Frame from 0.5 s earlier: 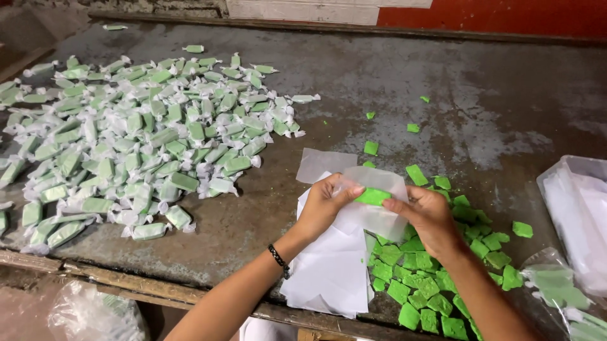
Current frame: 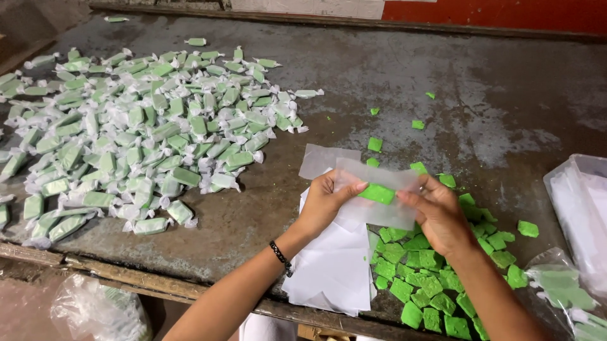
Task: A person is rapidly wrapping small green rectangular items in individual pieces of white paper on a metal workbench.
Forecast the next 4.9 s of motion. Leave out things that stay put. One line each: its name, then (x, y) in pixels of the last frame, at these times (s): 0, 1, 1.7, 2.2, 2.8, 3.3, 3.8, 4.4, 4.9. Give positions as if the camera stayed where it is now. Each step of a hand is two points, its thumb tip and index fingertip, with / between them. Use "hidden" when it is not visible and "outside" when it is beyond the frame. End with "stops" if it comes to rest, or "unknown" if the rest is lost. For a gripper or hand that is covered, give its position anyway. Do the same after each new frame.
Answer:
green rectangular candy: (377, 194) (382, 198) (388, 194) (396, 218) (333, 161) stops
translucent white paper wrapper: (377, 194) (381, 187) (388, 192) (396, 218) (333, 160) stops
green rectangular candy: (419, 170) (419, 170) (419, 170) (419, 170) (421, 169) (385, 188) (381, 189) (384, 191) (378, 204)
translucent white paper wrapper: (328, 161) (328, 161) (328, 161) (328, 161) (326, 156) (382, 177) (388, 192) stops
left hand: (368, 185)/(361, 185) (378, 196)/(357, 167) (375, 204)/(375, 184) (391, 233)/(380, 227) (308, 158)/(301, 158) (369, 189)/(361, 158) (379, 189)/(378, 187) (375, 208)/(381, 192) (379, 198)/(367, 171)
right hand: (398, 196)/(402, 183) (386, 206)/(406, 159) (410, 191)/(412, 191) (401, 200)/(414, 198) (418, 183)/(415, 178) (391, 194)/(398, 178) (385, 192)/(396, 181) (394, 198)/(396, 192) (388, 206)/(397, 185)

